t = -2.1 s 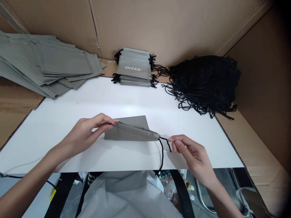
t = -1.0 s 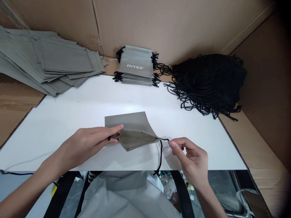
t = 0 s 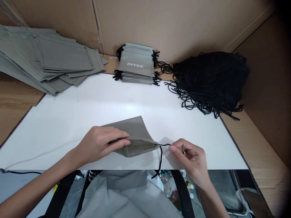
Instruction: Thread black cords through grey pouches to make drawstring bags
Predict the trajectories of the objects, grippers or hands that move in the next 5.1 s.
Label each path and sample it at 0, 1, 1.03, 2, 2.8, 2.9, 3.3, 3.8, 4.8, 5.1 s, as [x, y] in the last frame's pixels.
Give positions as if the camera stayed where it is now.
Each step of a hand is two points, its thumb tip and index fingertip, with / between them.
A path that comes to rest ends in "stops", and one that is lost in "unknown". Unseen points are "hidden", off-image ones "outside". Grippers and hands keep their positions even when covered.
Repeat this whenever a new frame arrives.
grey INTEX pouch: [133, 134] [128, 131] [128, 131] [114, 138] [138, 124] [138, 124] [137, 126] [137, 138] [137, 132] [140, 131]
black cord: [161, 159] [159, 159] [159, 159] [154, 161] [164, 154] [164, 154] [160, 161] [169, 160] [167, 160] [164, 161]
thin white threading needle: [167, 145] [159, 145] [159, 145] [145, 144] [172, 140] [171, 140] hidden hidden hidden hidden
left hand: [127, 143]/[130, 138] [127, 141]/[132, 138] [127, 141]/[133, 137] [131, 146]/[137, 146] [120, 129]/[122, 121] [120, 127]/[123, 123] [121, 132]/[126, 128] [116, 133]/[123, 131] [110, 130]/[113, 123] [118, 130]/[121, 127]
right hand: [171, 145]/[172, 155] [164, 142]/[166, 152] [164, 142]/[166, 152] [150, 141]/[150, 147] [175, 141]/[173, 146] [175, 141]/[173, 146] [163, 146]/[161, 132] [164, 142]/[166, 151] [163, 139]/[164, 144] [163, 141]/[162, 143]

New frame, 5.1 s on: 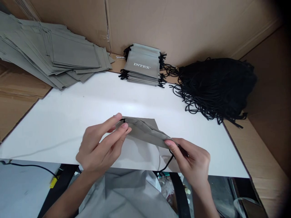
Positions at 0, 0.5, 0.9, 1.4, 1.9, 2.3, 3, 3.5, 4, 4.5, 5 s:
grey INTEX pouch: [145, 131] [146, 125] [143, 134] [148, 135] [150, 127] [155, 121] [157, 122] [154, 108] [157, 112] [151, 107] [155, 111]
black cord: [168, 162] [156, 164] [124, 109] [128, 111] [123, 103] [148, 160] [148, 160] [146, 153] [145, 157] [141, 158] [142, 156]
thin white threading needle: hidden hidden hidden hidden [139, 166] [143, 162] [142, 161] hidden hidden hidden [144, 159]
left hand: [123, 128]/[129, 125] [130, 116]/[127, 109] [125, 118]/[120, 114] [128, 117]/[124, 117] [123, 110]/[120, 107] [121, 111]/[123, 108] [131, 126]/[123, 108] [126, 119]/[114, 101] [126, 122]/[118, 107] [107, 111]/[108, 108] [115, 113]/[117, 113]
right hand: [166, 142]/[165, 144] [160, 150]/[159, 142] [138, 176]/[135, 152] [135, 171]/[141, 177] [139, 169]/[132, 168] [142, 167]/[137, 165] [141, 165]/[137, 164] [148, 161]/[142, 163] [146, 163]/[140, 168] [145, 164]/[139, 171] [147, 161]/[140, 168]

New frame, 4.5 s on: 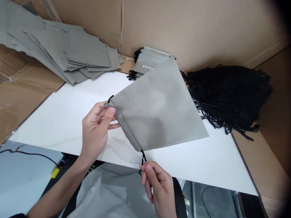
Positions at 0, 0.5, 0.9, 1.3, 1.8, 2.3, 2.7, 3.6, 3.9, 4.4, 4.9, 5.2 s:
grey INTEX pouch: [157, 108] [161, 112] [162, 119] [163, 121] [167, 123] [161, 124] [158, 128] [163, 127] [174, 124] [170, 139] [158, 130] [160, 134]
black cord: [143, 156] [144, 154] [141, 157] [141, 158] [140, 162] [138, 162] [137, 164] [137, 105] [158, 98] [149, 107] [136, 104] [140, 117]
thin white threading needle: hidden [146, 159] [142, 162] [142, 163] [142, 162] [141, 161] [144, 157] [154, 162] hidden hidden hidden [190, 161]
left hand: [115, 108]/[115, 105] [122, 110]/[123, 110] [127, 113]/[125, 115] [130, 116]/[134, 112] [137, 120]/[140, 122] [137, 123]/[132, 120] [144, 126]/[142, 130] [153, 134]/[154, 138] [171, 149]/[181, 146] [159, 114]/[165, 103] [152, 107]/[149, 98] [154, 117]/[152, 107]
right hand: [147, 163]/[139, 170] [148, 161]/[140, 168] [144, 163]/[138, 172] [144, 164]/[137, 172] [145, 164]/[138, 172] [142, 165]/[135, 173] [143, 164]/[137, 172] [156, 164]/[157, 161] [176, 167]/[178, 157] [197, 172]/[183, 170] [187, 165]/[182, 173] [194, 160]/[190, 159]

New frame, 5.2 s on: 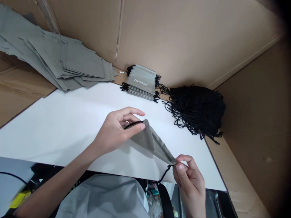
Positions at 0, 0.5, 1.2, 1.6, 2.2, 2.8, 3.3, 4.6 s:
grey INTEX pouch: [150, 139] [144, 138] [141, 139] [126, 126] [113, 112] [107, 108] [126, 119] [113, 107]
black cord: [134, 124] [162, 170] [160, 171] [151, 159] [141, 132] [138, 125] [101, 127] [140, 117]
black cord: hidden hidden hidden hidden [159, 124] [154, 122] [155, 133] [176, 135]
thin white threading needle: [176, 163] [168, 161] [166, 159] [166, 151] [191, 147] [226, 141] [151, 102] [185, 107]
left hand: [146, 124]/[144, 116] [141, 135]/[140, 122] [140, 137]/[140, 134] [117, 118]/[114, 116] [106, 105]/[101, 103] [98, 101]/[93, 100] [117, 110]/[114, 109] [101, 98]/[101, 99]
right hand: [178, 162]/[175, 162] [173, 162]/[168, 167] [170, 158]/[167, 166] [182, 160]/[180, 167] [206, 162]/[204, 166] [229, 163]/[223, 164] [159, 120]/[157, 127] [191, 123]/[189, 127]

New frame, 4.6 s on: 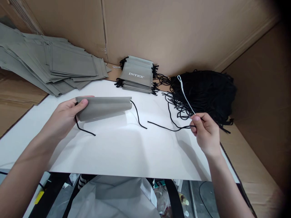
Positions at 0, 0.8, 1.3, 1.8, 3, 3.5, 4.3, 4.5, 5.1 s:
grey INTEX pouch: [105, 107] [120, 126] [120, 126] [120, 126] [121, 127] [123, 125] [122, 125] stops
black cord: [137, 114] [147, 119] [147, 119] [147, 119] [147, 119] [148, 115] [147, 115] [146, 117] [148, 117]
black cord: [178, 128] [171, 129] [152, 127] stops
thin white threading needle: [186, 97] [172, 91] [157, 87] [145, 95] [155, 112] [156, 111] [155, 110] [156, 111] [158, 111]
right hand: [193, 115]/[192, 120] [180, 109]/[179, 113] [164, 103]/[163, 109] [159, 104]/[155, 108] [170, 112]/[170, 118] [171, 113]/[171, 119] [170, 112]/[172, 119] [171, 113]/[172, 119] [174, 115]/[175, 119]

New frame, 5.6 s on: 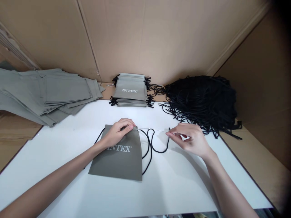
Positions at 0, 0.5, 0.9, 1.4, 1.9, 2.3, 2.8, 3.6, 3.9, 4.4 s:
black cord: [147, 138] [148, 141] [149, 141] [150, 145] [151, 147] [151, 148] [151, 150] [150, 147] stops
thin white threading needle: [154, 130] [152, 134] [147, 129] [145, 135] [144, 137] [144, 138] [144, 139] [145, 138] [154, 136] [148, 137]
left hand: [134, 126]/[135, 131] [136, 128]/[135, 133] [136, 128]/[135, 134] [138, 131]/[136, 135] [140, 135]/[137, 136] [140, 135]/[137, 137] [140, 137]/[138, 137] [141, 136]/[139, 137] [140, 135]/[138, 136] [139, 134]/[137, 135]
right hand: [168, 133]/[171, 139] [167, 137]/[173, 144] [161, 132]/[154, 130] [148, 133]/[155, 138] [148, 136]/[157, 143] [146, 138]/[159, 143] [147, 140]/[157, 144] [147, 139]/[148, 143] [164, 135]/[163, 136] [155, 136]/[159, 142]

